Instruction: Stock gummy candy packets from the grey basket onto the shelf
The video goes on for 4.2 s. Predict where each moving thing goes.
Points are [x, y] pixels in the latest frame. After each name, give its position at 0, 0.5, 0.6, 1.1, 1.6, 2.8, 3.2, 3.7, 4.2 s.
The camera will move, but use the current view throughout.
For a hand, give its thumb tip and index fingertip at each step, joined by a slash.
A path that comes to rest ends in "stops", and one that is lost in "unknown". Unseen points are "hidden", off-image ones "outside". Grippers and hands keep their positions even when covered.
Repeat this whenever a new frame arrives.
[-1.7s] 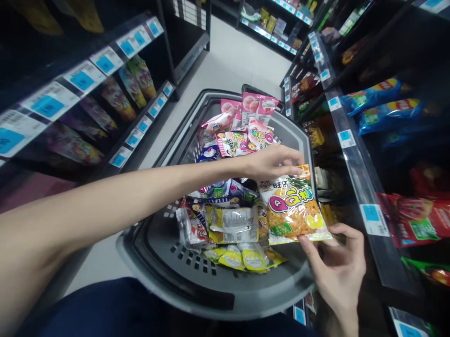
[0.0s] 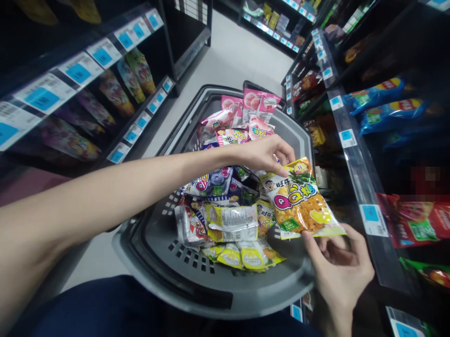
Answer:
yellow pineapple gummy packet: [299, 199] [304, 207] [298, 212] [297, 209] [296, 211] [299, 199] [294, 199] [292, 199] [311, 204]
left hand: [287, 179]/[290, 173] [286, 184]/[296, 183] [289, 187]/[295, 184] [296, 176]/[293, 182] [292, 179]/[291, 180] [299, 167]/[303, 163] [296, 170]/[296, 166] [293, 171]/[297, 167] [296, 171]/[304, 176]
right hand: [304, 232]/[330, 223] [306, 239]/[316, 238] [305, 240]/[311, 240] [291, 246]/[288, 243] [291, 247]/[290, 246] [295, 231]/[316, 213] [293, 234]/[313, 211] [292, 235]/[313, 211] [308, 235]/[318, 233]

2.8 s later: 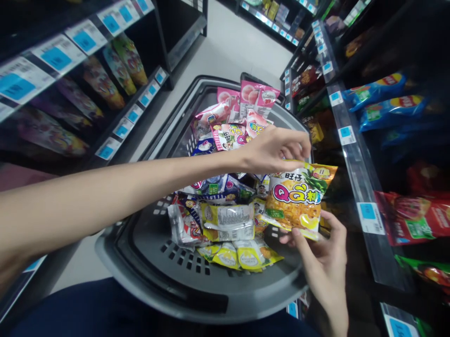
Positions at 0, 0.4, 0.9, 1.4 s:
yellow pineapple gummy packet: [298, 198] [292, 198] [291, 198] [310, 203]
left hand: [298, 164]/[303, 160] [295, 168]/[296, 164] [292, 169]/[296, 165] [296, 168]/[303, 174]
right hand: [293, 231]/[315, 212] [291, 233]/[312, 210] [290, 235]/[311, 210] [306, 235]/[317, 232]

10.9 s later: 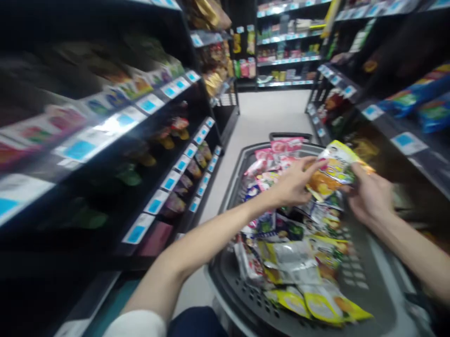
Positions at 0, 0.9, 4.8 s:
yellow pineapple gummy packet: [336, 171] [312, 149] hidden
left hand: [311, 190]/[331, 162] [315, 163]/[314, 145] [303, 201]/[306, 182]
right hand: [353, 166]/[354, 166] [354, 166]/[330, 169] outside

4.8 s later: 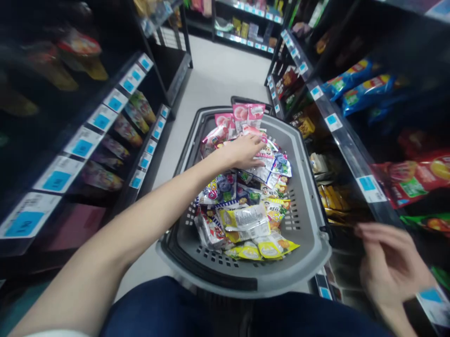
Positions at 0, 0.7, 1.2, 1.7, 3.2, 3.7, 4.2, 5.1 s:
pink peach gummy packet: [256, 142] [258, 135] [258, 130] [259, 123] hidden hidden hidden hidden
pink peach gummy packet: hidden hidden hidden hidden [227, 154] [227, 154] [227, 154] [244, 155]
left hand: [260, 165]/[263, 148] [258, 152]/[260, 154] unknown
right hand: [355, 216]/[354, 218] [266, 136]/[271, 132] unknown

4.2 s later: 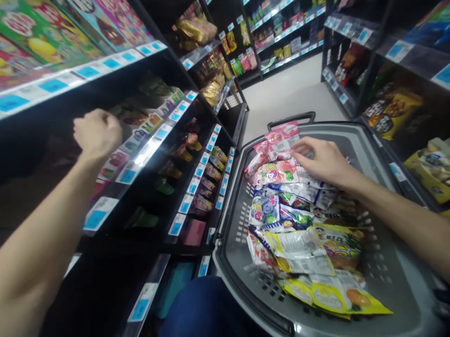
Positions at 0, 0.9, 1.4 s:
pink peach gummy packet: [276, 174] [293, 172] [288, 166]
left hand: [110, 123]/[114, 123] [263, 175]/[285, 172] [252, 151]/[259, 139]

